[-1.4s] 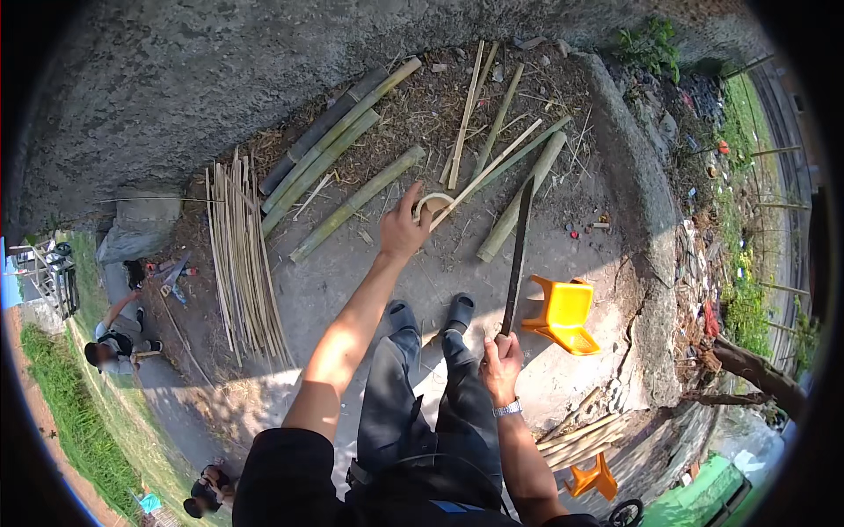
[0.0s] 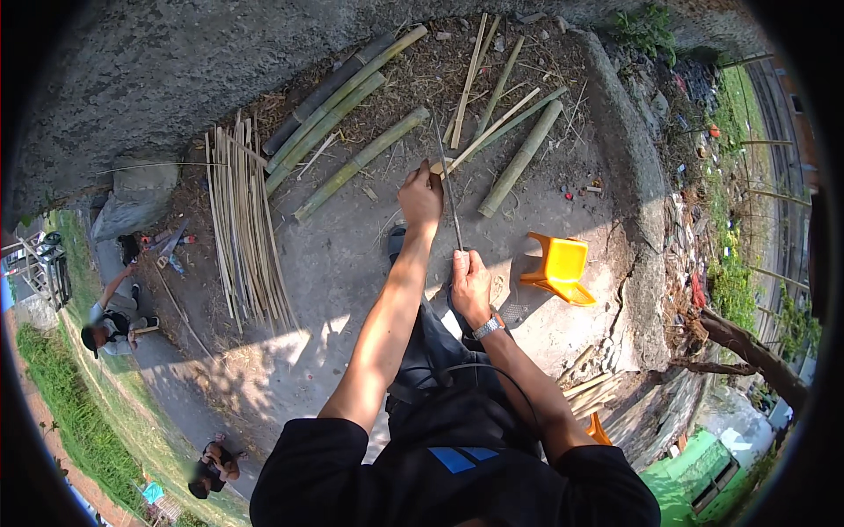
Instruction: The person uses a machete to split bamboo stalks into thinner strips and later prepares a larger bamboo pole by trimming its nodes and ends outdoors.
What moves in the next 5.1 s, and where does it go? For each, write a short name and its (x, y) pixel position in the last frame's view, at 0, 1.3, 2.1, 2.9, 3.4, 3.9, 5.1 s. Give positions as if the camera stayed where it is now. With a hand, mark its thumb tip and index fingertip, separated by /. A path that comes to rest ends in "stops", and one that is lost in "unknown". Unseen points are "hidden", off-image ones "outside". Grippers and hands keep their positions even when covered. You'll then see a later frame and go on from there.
machete: (450, 195) (454, 193) (448, 183) (460, 177) (465, 155) (447, 149) (439, 142)
half-split bamboo section: (438, 171) (441, 171) (438, 176) (450, 168) (456, 164) (438, 150) (430, 161)
left hand: (432, 168)/(427, 154) (436, 167)/(430, 154) (434, 165)/(427, 161) (433, 164)/(440, 158) (456, 131)/(467, 161) (443, 166)/(431, 145) (420, 133)/(438, 140)
right hand: (457, 250)/(463, 263) (463, 250)/(469, 266) (463, 233)/(470, 242) (473, 225)/(475, 246) (488, 218)/(491, 239) (470, 206)/(475, 221) (479, 192)/(480, 215)

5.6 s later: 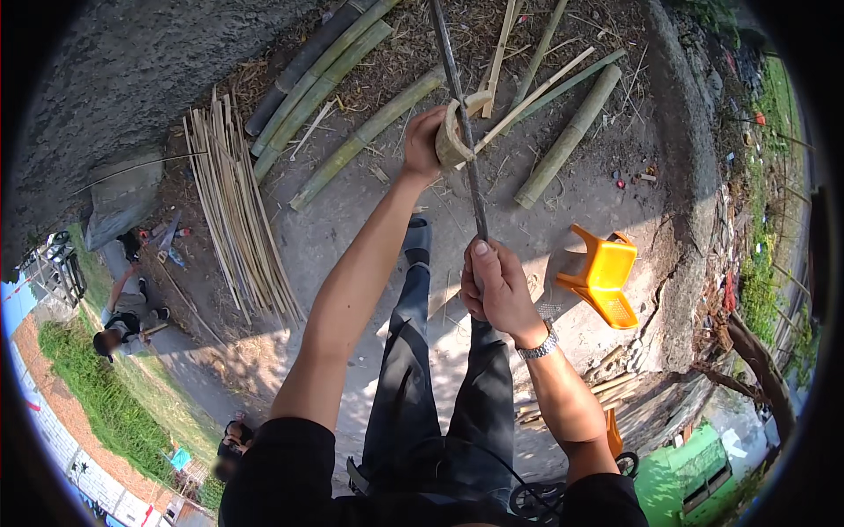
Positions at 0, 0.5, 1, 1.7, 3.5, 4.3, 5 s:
machete: (466, 132) (396, 133) (433, 160) (463, 183) (165, 260) (418, 123) (298, 174)
half-split bamboo section: (452, 133) (377, 113) hidden (453, 173) hidden (419, 119) (240, 148)
left hand: (441, 114)/(453, 111) (384, 140)/(383, 137) unknown
right hand: (478, 238)/(474, 269) (420, 250)/(436, 259) unknown

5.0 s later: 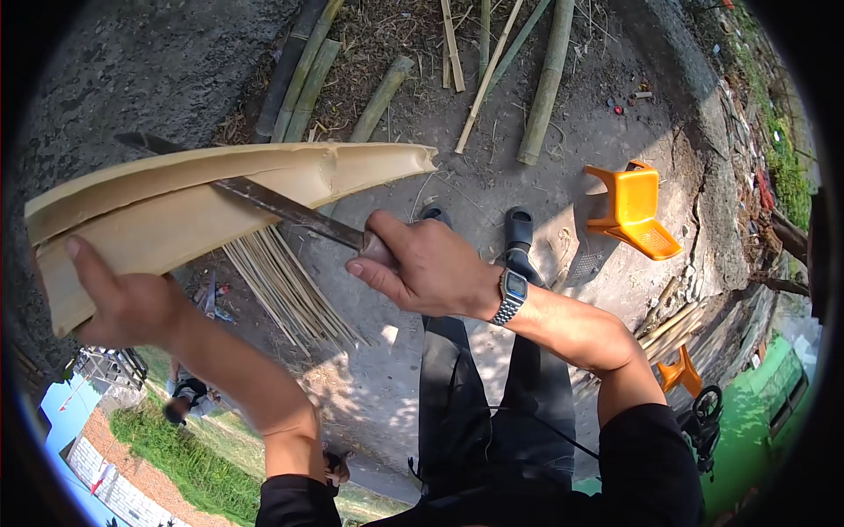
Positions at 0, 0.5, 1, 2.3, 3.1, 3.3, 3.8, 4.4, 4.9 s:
machete: (270, 202) (419, 134) (455, 152) (275, 182) (484, 176) (478, 186) (486, 173) (504, 160) (480, 160)
half-split bamboo section: (218, 198) (385, 112) (410, 132) (240, 162) (459, 152) (467, 159) (442, 127) (447, 124) (477, 138)
left hand: (102, 223)/(89, 219) (346, 181)/(283, 174) (296, 76)/(379, 53) (86, 154)/(97, 172) (378, 84)/(449, 119) (374, 101)/(450, 124) (395, 90)/(338, 76) (522, 256)/(376, 116) (370, 168)/(400, 96)
right hand: (368, 264)/(395, 243) (447, 161)/(463, 161) (486, 181)/(498, 187) (397, 244)/(421, 218) (503, 206)/(513, 212) (494, 223)/(503, 232) (503, 227)/(514, 234) (522, 204)/(527, 209) (502, 200)/(508, 214)

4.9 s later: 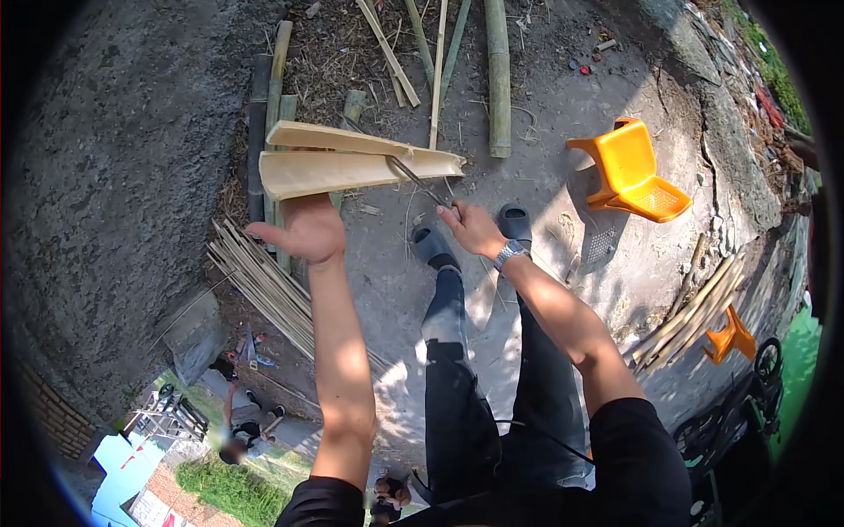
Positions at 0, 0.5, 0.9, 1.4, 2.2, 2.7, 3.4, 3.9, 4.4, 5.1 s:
machete: (409, 174) (430, 174) (420, 184) (433, 175) (434, 168) (274, 277) (387, 191) (372, 197) (240, 239) (375, 165)
half-split bamboo section: (353, 162) (359, 165) (365, 164) (367, 127) (368, 114) (244, 251) (298, 192) (291, 194) (177, 248) (287, 156)
left hand: (248, 227)/(278, 151) (301, 132)/(333, 133) (319, 137)/(348, 127) (355, 112)/(350, 109) (357, 100)/(368, 103) (73, 338)/(81, 292) (202, 211)/(264, 151) (240, 217)/(235, 184) (129, 251)/(132, 247) (227, 161)/(246, 130)
right hand: (441, 207)/(458, 219) (464, 197)/(488, 211) (445, 216)/(464, 242) (451, 229)/(464, 216) (439, 214)/(458, 224) (367, 310)/(397, 287) (416, 216)/(434, 217) (399, 233)/(421, 234) (314, 265)/(341, 251) (397, 189)/(419, 196)

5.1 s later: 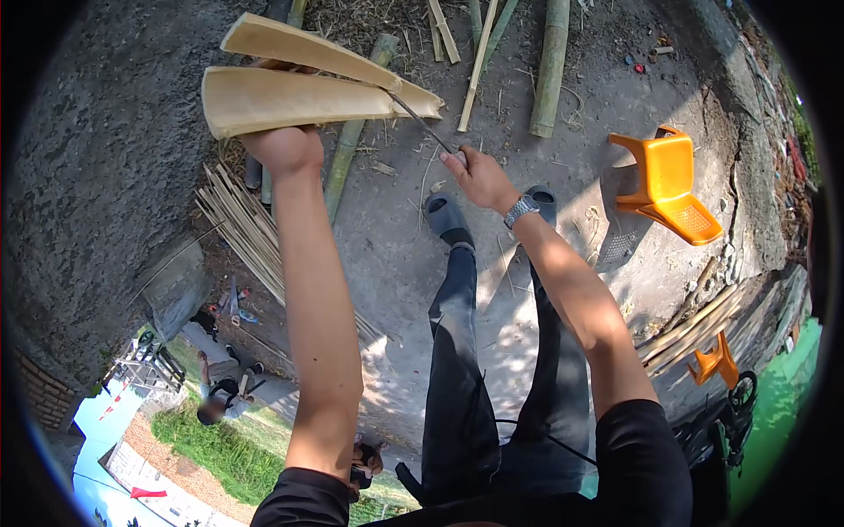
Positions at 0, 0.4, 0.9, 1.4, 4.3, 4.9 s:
machete: (418, 120) (405, 131) (401, 130) (346, 185) (283, 221) (422, 167)
half-split bamboo section: (320, 90) (319, 99) (310, 103) hidden (244, 199) (332, 169)
left hand: (232, 88)/(265, 48) (222, 127)/(266, 62) (213, 142)/(216, 92) unknown
right hand: (443, 154)/(463, 165) (414, 174)/(431, 192) (415, 170)/(432, 184) (441, 259)/(463, 241) (364, 273)/(391, 254) (451, 198)/(468, 212)

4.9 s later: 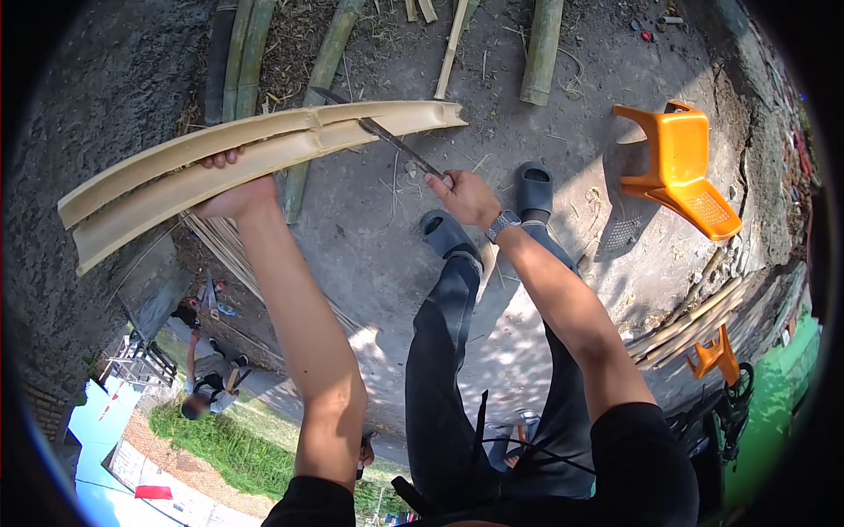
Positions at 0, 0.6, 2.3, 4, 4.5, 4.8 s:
machete: (392, 140) (433, 144) (366, 263) (416, 162) (400, 121) (475, 112)
half-split bamboo section: (264, 148) (244, 139) (275, 233) (270, 240) (322, 166) (406, 32)
left hand: (172, 186)/(206, 157) (210, 160)/(222, 135) (159, 399)/(123, 331) (161, 335)/(134, 276) (123, 333)/(78, 245) (283, 195)/(252, 118)
right hand: (428, 177)/(450, 194) (469, 201)/(481, 189) (432, 286)/(449, 253) (469, 193)/(487, 189) (466, 191)/(484, 178) (501, 146)/(513, 156)

